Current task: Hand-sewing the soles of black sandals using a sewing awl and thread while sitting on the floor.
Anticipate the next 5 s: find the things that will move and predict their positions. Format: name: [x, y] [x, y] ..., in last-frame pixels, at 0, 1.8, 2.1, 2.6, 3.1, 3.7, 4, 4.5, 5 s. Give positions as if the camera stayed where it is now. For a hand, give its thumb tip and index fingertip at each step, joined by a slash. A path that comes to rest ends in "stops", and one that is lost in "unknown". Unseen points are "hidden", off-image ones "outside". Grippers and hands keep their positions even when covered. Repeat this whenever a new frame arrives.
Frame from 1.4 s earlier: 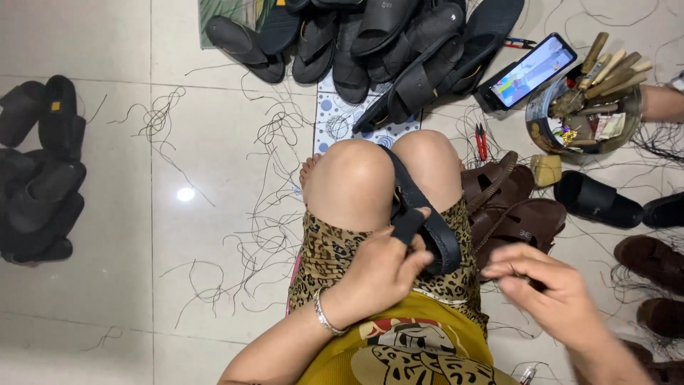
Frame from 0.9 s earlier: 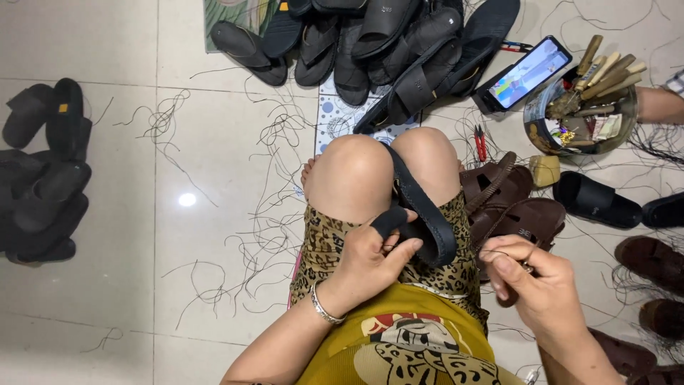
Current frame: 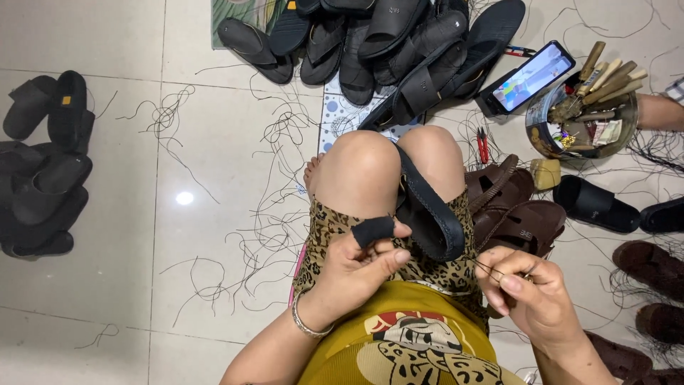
sewing awl: [520, 283] hidden [526, 282] [530, 263] [497, 263] [491, 260] [463, 254] [467, 260] [537, 269]
black sewing thread: [477, 264] [478, 242] [469, 262] [459, 256] [327, 244] [438, 250] [438, 250] [433, 253] [475, 255]
left hand: [405, 259]/[408, 235] [394, 272]/[404, 270] [258, 179]/[278, 203] [399, 230]/[397, 224] [239, 208]/[232, 209] [445, 265]/[427, 226] [442, 262]/[424, 229] [423, 268]/[431, 258] [416, 240]/[425, 208]
right hand: [507, 278]/[497, 278] [588, 207]/[598, 189] [482, 279]/[467, 276] [494, 252]/[480, 260] [505, 278]/[478, 245] [508, 279]/[465, 245] [466, 258]/[465, 246] [466, 268]/[465, 247] [511, 284]/[497, 248]

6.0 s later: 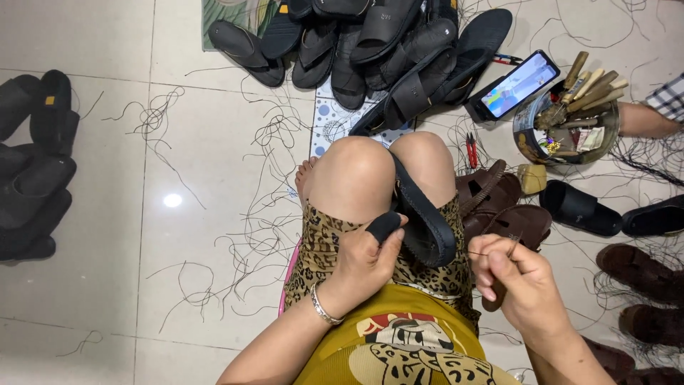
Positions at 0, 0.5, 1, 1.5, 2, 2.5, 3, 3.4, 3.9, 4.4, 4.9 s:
black slide sandal: [421, 214] [421, 214] [421, 214] [421, 214] [421, 214] [434, 196] [431, 190] [424, 190] stops
sewing awl: [500, 278] [470, 291] [475, 275] [480, 261] [466, 212] [495, 232] [480, 229] [498, 274] [490, 279] [466, 275] [466, 275]
black sewing thread: [470, 253] [432, 262] [472, 242] [433, 257] [374, 246] [430, 263] [370, 262] [439, 273] [439, 273] [439, 273] [441, 289]
left hand: [397, 233]/[402, 221] [414, 266]/[421, 256] [381, 269]/[388, 276] [287, 193]/[307, 210] [323, 250]/[325, 242] [392, 265]/[384, 241] [323, 269]/[311, 281] [430, 283]/[423, 228] [440, 281]/[436, 220] [435, 270]/[437, 223] [431, 304]/[435, 290]
right hand: [487, 262]/[481, 273] [452, 283]/[440, 264] [576, 207]/[583, 184] [480, 236]/[473, 266] [430, 224]/[429, 196] [469, 227]/[471, 199] [461, 220]/[468, 189] [495, 278]/[476, 243] [495, 298]/[462, 269] [470, 285]/[463, 264] [474, 283]/[466, 258]

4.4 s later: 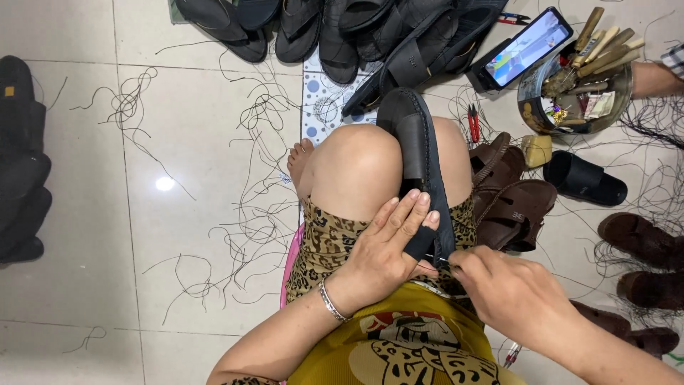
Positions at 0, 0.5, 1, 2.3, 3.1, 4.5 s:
sewing awl: [465, 265] [465, 266] [549, 279] hidden [488, 251] [466, 258]
black sewing thread: [434, 263] [439, 285] [485, 269] [468, 243] [441, 252] [433, 258]
left hand: [432, 262]/[434, 214] [429, 303]/[434, 288] [425, 255]/[435, 226] [315, 219]/[318, 197] [413, 241]/[374, 259] [431, 256]/[407, 240]
right hand: [469, 276]/[461, 254] [473, 274]/[464, 248] [548, 294]/[520, 256] unknown

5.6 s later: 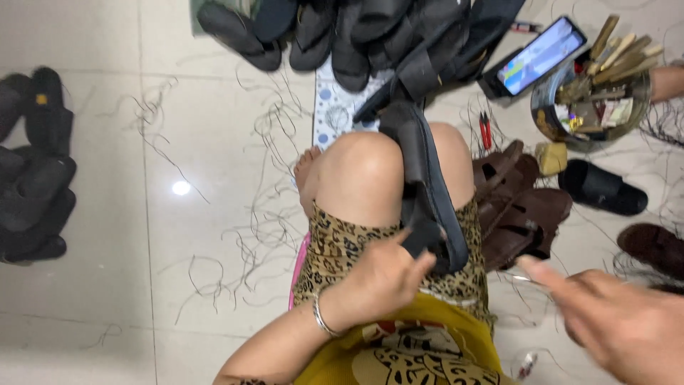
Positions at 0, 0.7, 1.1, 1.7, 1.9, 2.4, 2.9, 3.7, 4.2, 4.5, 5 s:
sewing awl: [550, 284] [516, 291] [511, 303] [633, 233] [497, 283] [519, 273] [502, 265] [466, 259] [468, 265] [483, 269] [478, 269]
black sewing thread: [486, 273] [466, 274] [463, 285] [475, 258] [452, 266] [471, 264] [330, 245] [441, 263] stops
left hand: [427, 260]/[430, 251] [418, 243]/[421, 226] [409, 248]/[411, 235] [392, 288]/[393, 279] [312, 216]/[341, 227] [379, 200]/[384, 192] [243, 211]/[229, 213] [445, 267]/[424, 231] [437, 292]/[442, 283] [427, 270]/[420, 273] [422, 272]/[427, 261]
right hand: [561, 312]/[518, 261] [491, 289]/[484, 287] [483, 293]/[472, 306] [602, 211]/[617, 190] [477, 274]/[469, 250] [504, 249]/[497, 275] [507, 278]/[478, 242] [466, 266]/[467, 251] [473, 270]/[470, 251] [482, 273]/[463, 258] [478, 277]/[460, 263]

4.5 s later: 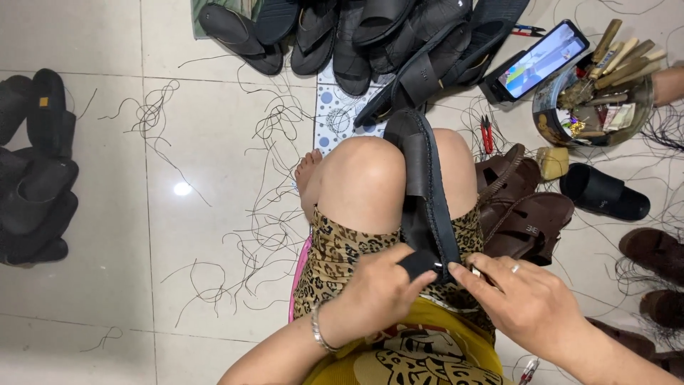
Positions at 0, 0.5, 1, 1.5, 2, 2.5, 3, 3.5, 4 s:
sewing awl: [481, 275] [475, 275] [516, 288] [506, 284] [485, 312] [502, 304] [522, 294] [512, 275] [492, 267]
black sewing thread: [438, 266] [441, 269] [471, 273] [464, 273] [459, 285] [481, 269] [452, 276] [458, 276] [353, 244]
left hand: [426, 275]/[418, 278] [420, 277]/[425, 266] [425, 260]/[436, 233] [420, 253]/[422, 232] [410, 265]/[415, 240] [381, 294]/[366, 302] [241, 181]/[253, 195] [408, 272]/[409, 261] [285, 212]/[254, 191]
right hand: [480, 279]/[461, 263] [476, 283]/[458, 268] [497, 285]/[488, 277] [486, 275]/[476, 281] [476, 305]/[461, 298] [667, 190]/[664, 184] [483, 287]/[468, 291] [489, 267]/[481, 258] [501, 282]/[467, 252]

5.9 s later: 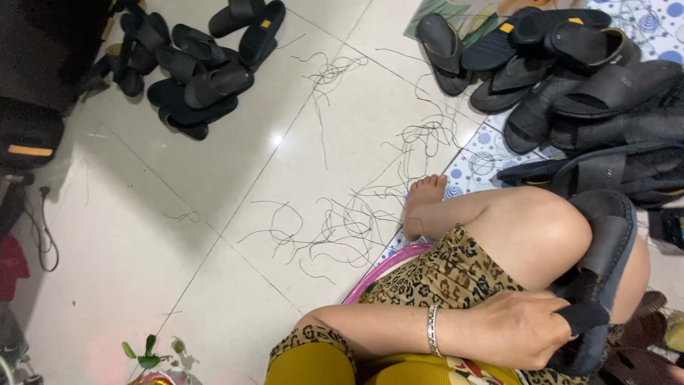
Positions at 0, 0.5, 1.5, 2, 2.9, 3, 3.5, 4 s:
black slide sandal: [598, 276] [624, 287] [624, 287] [624, 287] [624, 287] [624, 287] [618, 281] [613, 273]
sewing awl: hidden outside outside outside outside outside outside [580, 364]
black sewing thread: hidden outside [567, 362] [626, 374] [613, 364] [446, 279] [581, 356] [581, 356]
left hand: [561, 342]/[551, 340] [557, 333]/[553, 329] [527, 358]/[547, 347] [528, 310]/[550, 322] [450, 281]/[456, 273] [376, 204]/[384, 208] [557, 363]/[563, 302] [571, 374]/[580, 304]

